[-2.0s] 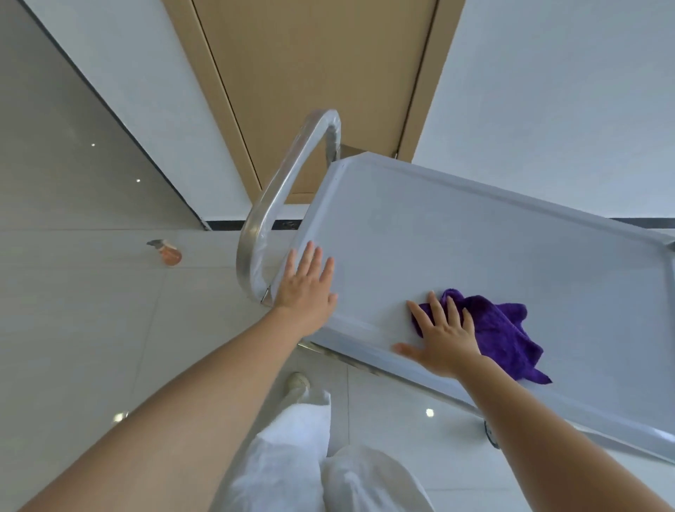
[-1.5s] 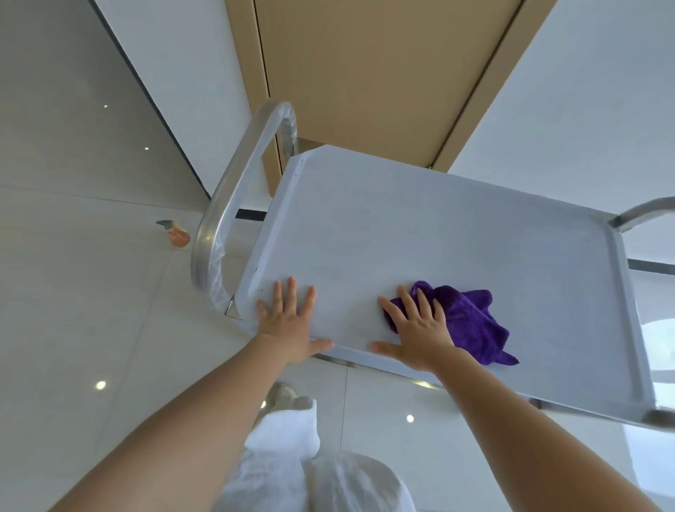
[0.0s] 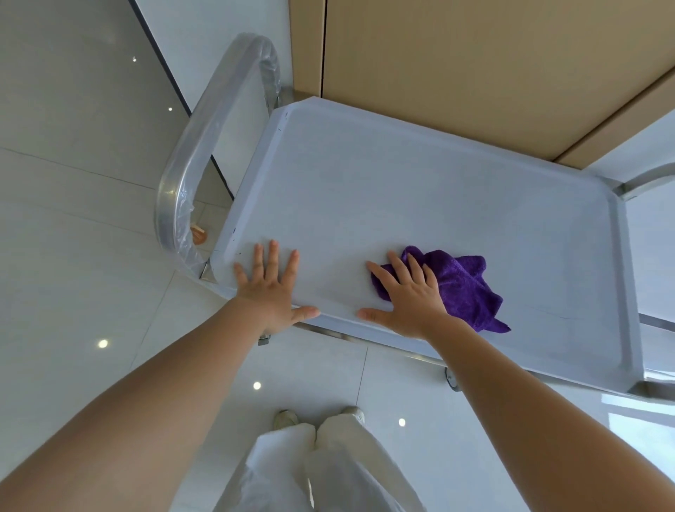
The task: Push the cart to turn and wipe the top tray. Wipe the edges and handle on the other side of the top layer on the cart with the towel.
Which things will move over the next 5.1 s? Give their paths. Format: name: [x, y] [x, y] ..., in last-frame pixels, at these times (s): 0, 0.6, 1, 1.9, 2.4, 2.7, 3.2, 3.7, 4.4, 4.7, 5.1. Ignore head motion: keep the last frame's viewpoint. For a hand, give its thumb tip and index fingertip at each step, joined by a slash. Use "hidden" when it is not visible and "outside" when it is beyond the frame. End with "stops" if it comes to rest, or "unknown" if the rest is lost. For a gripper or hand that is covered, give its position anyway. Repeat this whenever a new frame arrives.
purple towel: [448, 288] [415, 278] [250, 286] [174, 179] [198, 283] [221, 299] [311, 312] [424, 341] [528, 370] [548, 373] [622, 394]
left hand: [318, 306]/[292, 247] [354, 289]/[333, 259] [249, 268]/[256, 274] [183, 185]/[172, 160] [199, 288]/[198, 283] [210, 285]/[218, 281] [312, 300]/[315, 303] [436, 330]/[428, 337] [551, 359]/[539, 375] [571, 388]/[570, 403] [646, 417]/[647, 412]
right hand: [359, 308]/[370, 258] [400, 274]/[402, 278] [253, 238]/[264, 276] [190, 189]/[174, 210] [205, 282]/[212, 262] [303, 305]/[320, 278] [372, 338]/[373, 308] [476, 372]/[466, 373] [574, 375]/[569, 383] [578, 372]/[590, 385] [663, 395]/[666, 411]

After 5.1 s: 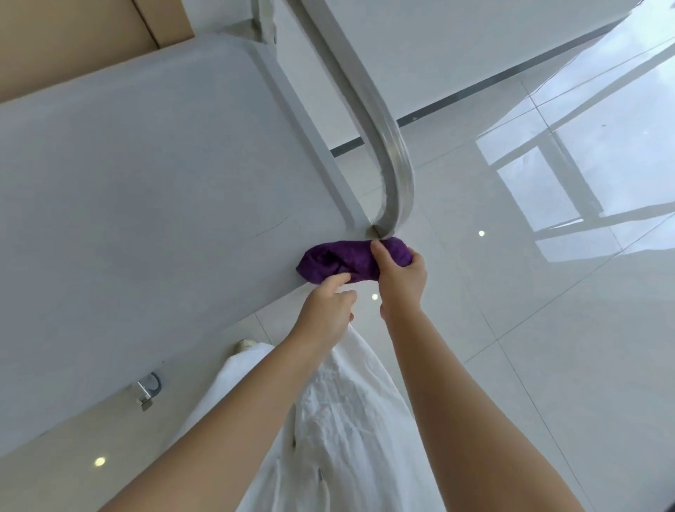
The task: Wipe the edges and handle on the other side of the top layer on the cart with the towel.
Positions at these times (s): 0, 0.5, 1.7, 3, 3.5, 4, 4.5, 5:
purple towel: [353, 260] [399, 149] [392, 239] hidden [372, 187] [371, 277] [269, 272] [61, 424]
left hand: [351, 286]/[358, 274] [367, 198]/[383, 203] [337, 217]/[325, 197] [346, 207]/[333, 185] [339, 207]/[327, 183] [316, 261]/[308, 237] [212, 365]/[205, 330] [53, 491]/[37, 476]
right hand: [372, 240]/[394, 243] [391, 118]/[401, 90] [396, 194]/[384, 179] unknown

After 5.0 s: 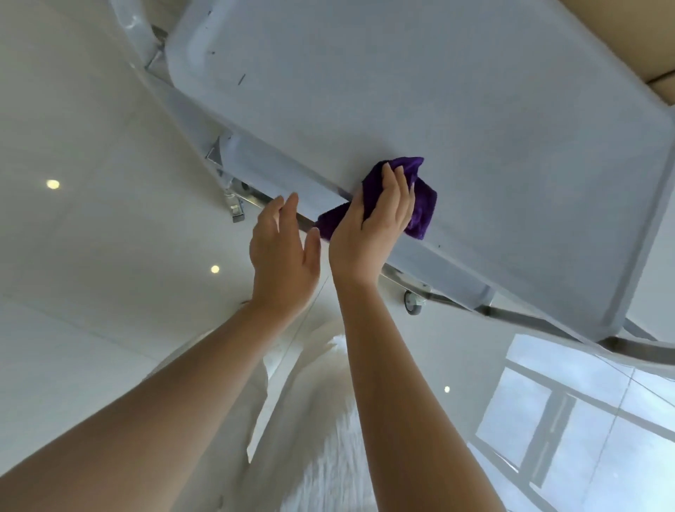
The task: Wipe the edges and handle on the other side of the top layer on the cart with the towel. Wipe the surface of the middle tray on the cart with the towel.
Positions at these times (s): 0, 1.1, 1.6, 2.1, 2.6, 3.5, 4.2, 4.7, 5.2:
purple towel: [382, 197] [246, 190] [255, 151] [250, 141] [248, 114] [279, 42] [250, 79] [248, 144] [235, 141]
left hand: [311, 223]/[296, 198] [213, 174]/[219, 166] [243, 140]/[241, 124] [228, 159]/[223, 131] [260, 165]/[219, 132] [269, 151]/[245, 126] [262, 160]/[231, 122] [222, 144]/[233, 119] [186, 134]/[177, 112]
right hand: [366, 195]/[385, 169] [268, 191]/[271, 180] [256, 159]/[252, 150] [229, 147]/[223, 115] [231, 112]/[232, 94] [266, 41]/[272, 20] [234, 81]/[243, 69] [224, 131]/[226, 113] [214, 153]/[224, 131]

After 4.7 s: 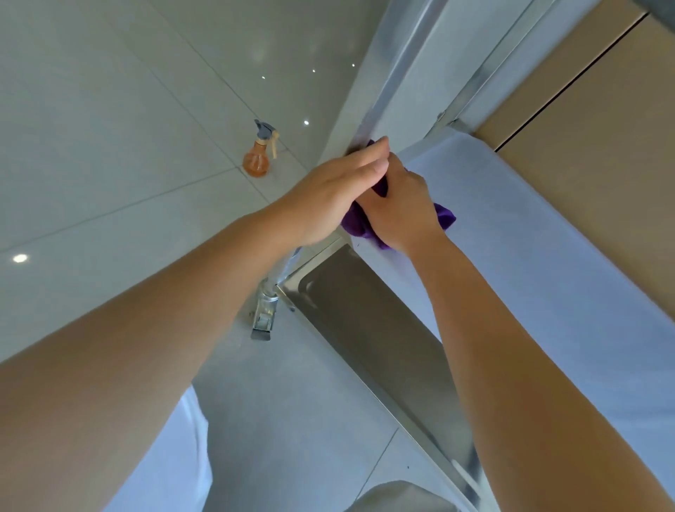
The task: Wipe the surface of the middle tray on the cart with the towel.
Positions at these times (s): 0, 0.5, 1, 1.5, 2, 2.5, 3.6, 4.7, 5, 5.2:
purple towel: [380, 211] [381, 189] [382, 214] [384, 187] [443, 247] [556, 363] outside outside outside outside
left hand: [390, 164]/[400, 152] [334, 132]/[334, 101] [351, 148]/[340, 130] [362, 166]/[327, 132] [433, 243]/[405, 193] [539, 362]/[511, 323] outside outside outside outside
right hand: [361, 176]/[365, 162] [340, 193]/[363, 175] [357, 245]/[368, 216] [372, 198]/[375, 173] [408, 280]/[438, 240] [509, 371]/[548, 348] outside outside outside outside

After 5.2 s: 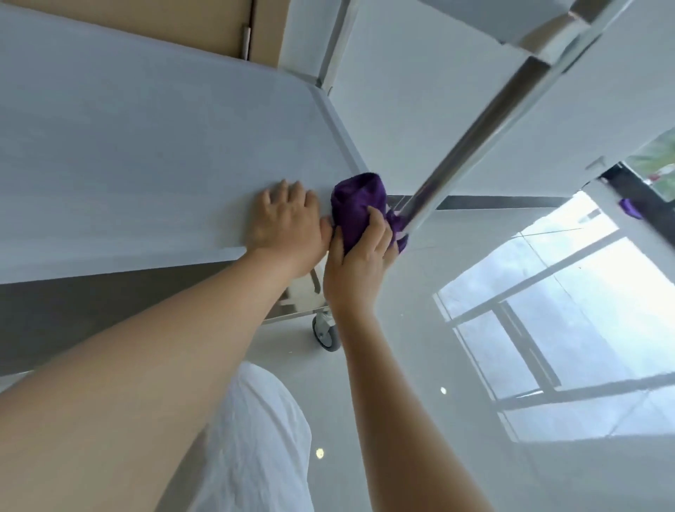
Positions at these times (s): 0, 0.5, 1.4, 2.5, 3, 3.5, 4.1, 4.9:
purple towel: [364, 208] [439, 181] [439, 173] hidden hidden [394, 201] [33, 184] hidden
left hand: [325, 213]/[306, 192] [338, 218]/[300, 187] [347, 215]/[308, 184] [353, 216]/[314, 185] [351, 217]/[312, 184] [340, 212]/[324, 216] outside unknown
right hand: [338, 224]/[361, 210] [447, 180]/[487, 166] [425, 171]/[478, 148] unknown

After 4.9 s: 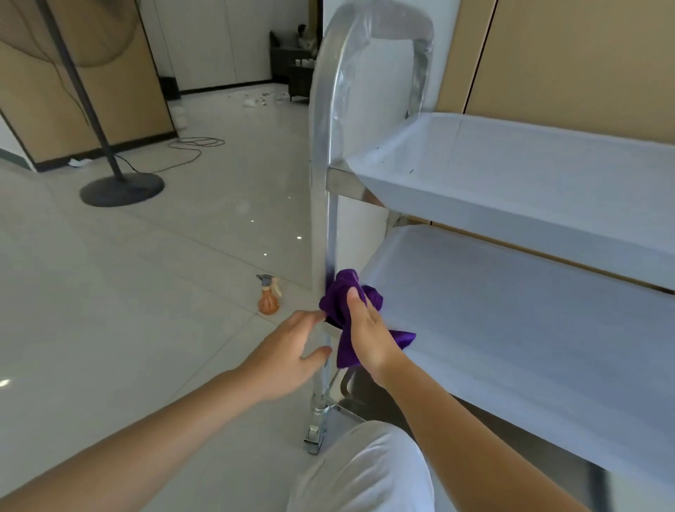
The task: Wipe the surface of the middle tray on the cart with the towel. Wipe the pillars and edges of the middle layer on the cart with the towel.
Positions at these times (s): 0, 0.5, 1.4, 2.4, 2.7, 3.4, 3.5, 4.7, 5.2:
purple towel: [353, 311] [337, 279] [321, 239] [328, 258] [328, 327] [354, 322] [352, 314] [388, 260] [371, 306]
left hand: [331, 340]/[329, 303] [356, 272]/[323, 237] [341, 233]/[320, 219] [350, 246]/[330, 238] [344, 308]/[330, 302] [386, 302]/[349, 280] [386, 295]/[348, 276] [405, 254]/[377, 247] [424, 308]/[402, 300]
right hand: [347, 283]/[342, 280] [381, 229]/[331, 239] [327, 304]/[313, 256] [358, 362]/[375, 311] [359, 360]/[372, 312] [421, 341]/[429, 317] [422, 341]/[428, 316] [422, 343]/[419, 310] [433, 338]/[441, 311]

